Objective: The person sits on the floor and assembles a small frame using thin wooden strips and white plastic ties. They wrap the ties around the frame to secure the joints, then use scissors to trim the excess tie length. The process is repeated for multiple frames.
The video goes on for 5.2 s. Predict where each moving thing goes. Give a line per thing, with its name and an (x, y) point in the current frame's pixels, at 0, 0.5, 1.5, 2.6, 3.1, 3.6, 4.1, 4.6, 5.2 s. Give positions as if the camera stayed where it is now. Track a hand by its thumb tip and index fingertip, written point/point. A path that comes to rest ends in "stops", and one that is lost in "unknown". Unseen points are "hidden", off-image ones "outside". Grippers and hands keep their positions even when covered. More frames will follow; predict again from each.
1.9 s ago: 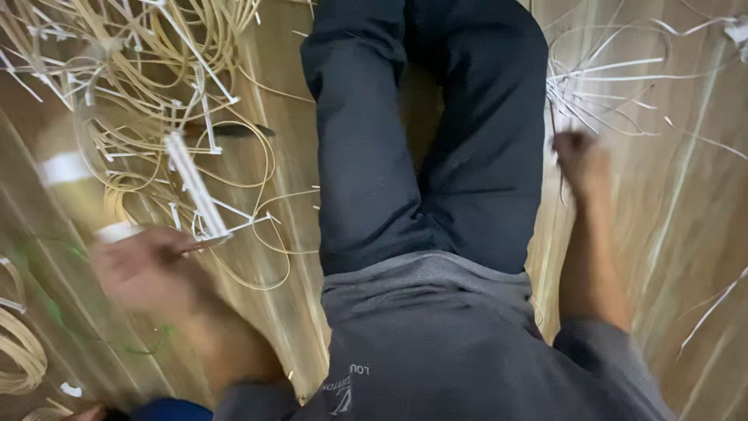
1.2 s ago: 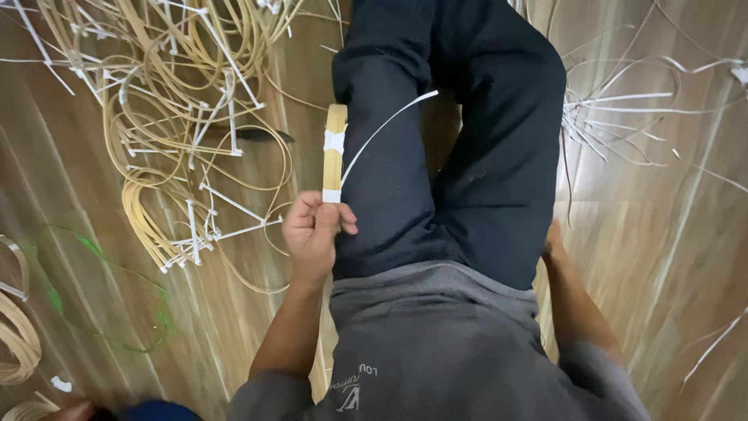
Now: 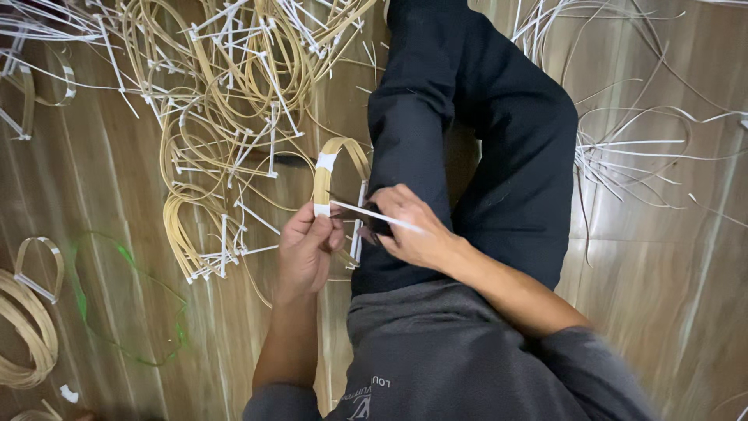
arched wooden strip frame with white bindings: (337, 191) (339, 193) (336, 179) (343, 143) (339, 173) (340, 180) (340, 179) (346, 174) (346, 171)
black scissors: (365, 218) (359, 215) (412, 175) (383, 204) (365, 225) (366, 230) (364, 227) (373, 222) (375, 225)
left hand: (323, 215)/(334, 207) (329, 220)/(330, 206) (347, 227)/(339, 204) (279, 194)/(307, 198) (271, 193)/(282, 193) (277, 205)/(282, 207) (272, 204)/(276, 201) (284, 227)/(310, 228) (291, 225)/(313, 222)
right hand: (376, 236)/(369, 209) (370, 236)/(373, 213) (378, 210)/(377, 194) (365, 236)/(371, 224) (353, 249)/(362, 238) (354, 253)/(364, 241) (353, 251)/(361, 241) (359, 250)/(369, 238) (360, 252)/(372, 240)

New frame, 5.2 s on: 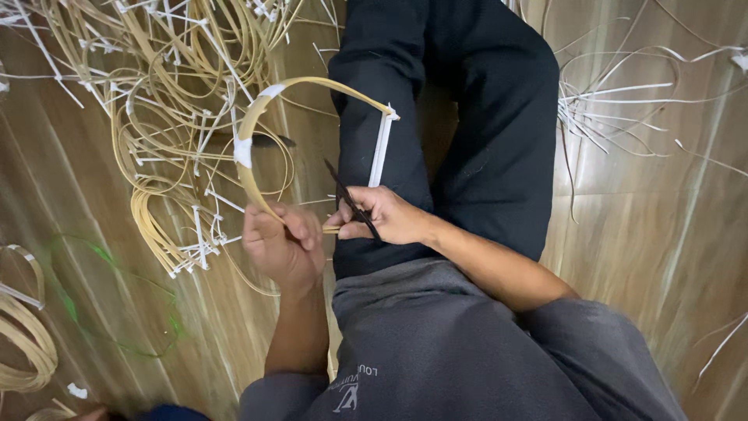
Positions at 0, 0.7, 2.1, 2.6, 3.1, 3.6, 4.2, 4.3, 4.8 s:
left hand: (255, 220)/(280, 213) (259, 220)/(284, 217) (298, 198)/(311, 213) (307, 192)/(316, 206) (311, 184)/(322, 202) (306, 185)/(317, 201) (306, 196)/(316, 203) (305, 197)/(314, 204) (308, 199)/(320, 210)
right hand: (340, 236)/(351, 221) (341, 235)/(353, 221) (517, 211)/(522, 212) (581, 138)/(591, 137) (574, 110)/(582, 109) (553, 61)/(553, 48) (524, 53)/(541, 37) (528, 50)/(539, 39) outside

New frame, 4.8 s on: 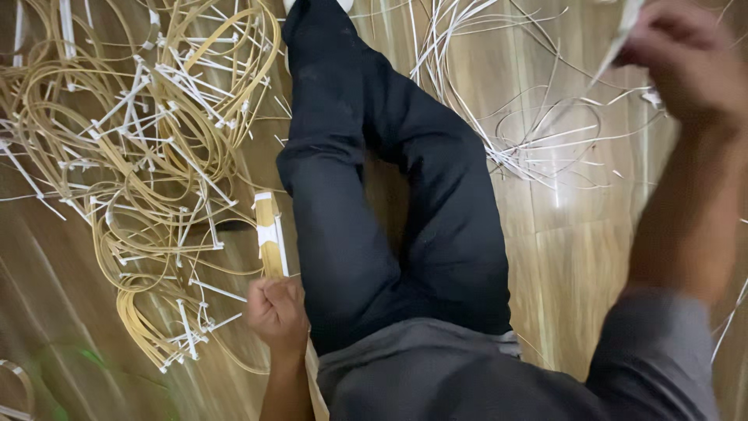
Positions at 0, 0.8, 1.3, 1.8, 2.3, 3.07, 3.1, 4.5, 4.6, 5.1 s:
arched wooden strip frame with white bindings: (271, 237) (246, 269) (258, 251) (248, 236) (248, 233) (242, 240) (244, 241) (279, 239) (256, 234) (214, 244)
long white plastic tie: hidden hidden hidden hidden hidden hidden hidden (294, 294) (321, 281) (397, 229)
white plastic tie: (614, 53) (428, 121) hidden hidden hidden hidden hidden hidden hidden hidden
loose bunch of long white plastic ties: (450, 29) (450, 29) (450, 29) (450, 29) (450, 29) outside outside (490, 45) stops
left hand: (272, 282)/(286, 290) (253, 311)/(267, 316) (263, 292)/(276, 297) (253, 276)/(266, 283) (252, 268)/(265, 273) (251, 278)/(265, 283) (252, 279)/(266, 284) (276, 286)/(288, 287) (255, 282)/(272, 286) (212, 289)/(238, 292)
right hand: (624, 41)/(619, 46) (467, 162)/(460, 153) (487, 95)/(491, 75) (450, 46)/(452, 40) outside outside outside (312, 301)/(313, 299) (339, 289)/(339, 288) (458, 209)/(461, 201)

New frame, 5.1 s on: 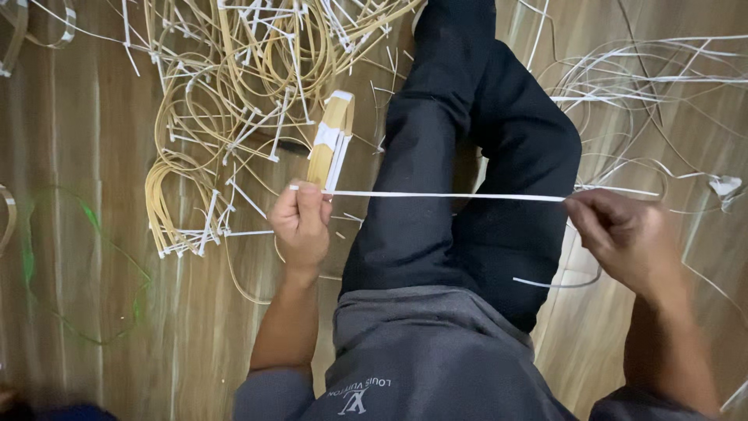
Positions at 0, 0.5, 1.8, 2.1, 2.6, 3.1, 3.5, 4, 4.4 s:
arched wooden strip frame with white bindings: (331, 143) (368, 147) (391, 155) (397, 154) (403, 157) (404, 155) (406, 155) (410, 154) (417, 156)
long white plastic tie: (514, 198) (490, 167) (499, 219) (502, 224) (511, 227) (514, 232) (513, 232) (514, 230) (523, 233)
left hand: (309, 183)/(324, 201) (346, 193)/(354, 209) (374, 196)/(373, 204) (379, 198)/(377, 208) stops
right hand: (571, 206)/(572, 202) (533, 183)/(553, 145) (412, 210)/(424, 202) (411, 211)/(425, 204) (417, 210)/(429, 203) (421, 212)/(435, 202) (419, 212)/(435, 203) (419, 212)/(434, 202) (424, 223)/(439, 209)

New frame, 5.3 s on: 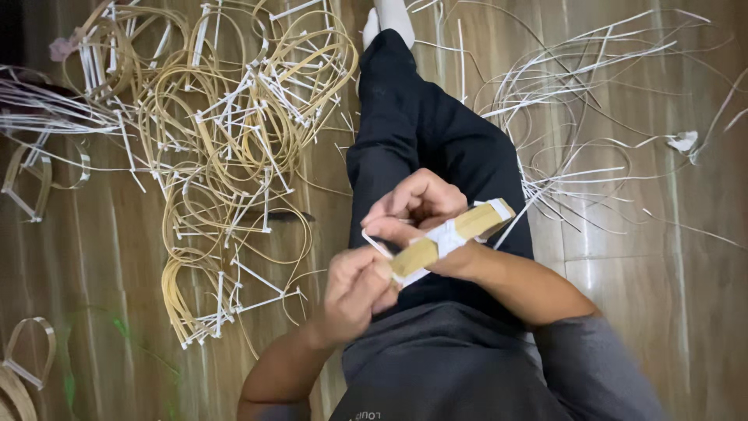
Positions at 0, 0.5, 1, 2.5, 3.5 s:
arched wooden strip frame with white bindings: (444, 240) (436, 225) (383, 191) (314, 135) (400, 184)
long white plastic tie: (409, 222) (409, 210) (389, 231) (427, 198) (415, 200)
left hand: (384, 260)/(393, 284) (379, 248)/(397, 259) (405, 240)/(407, 227) (293, 167)/(301, 181) (372, 226)/(380, 235)
right hand: (375, 227)/(399, 210) (373, 217)/(394, 199) (405, 250)/(398, 221) (440, 246)/(440, 236) (407, 213)/(405, 218)

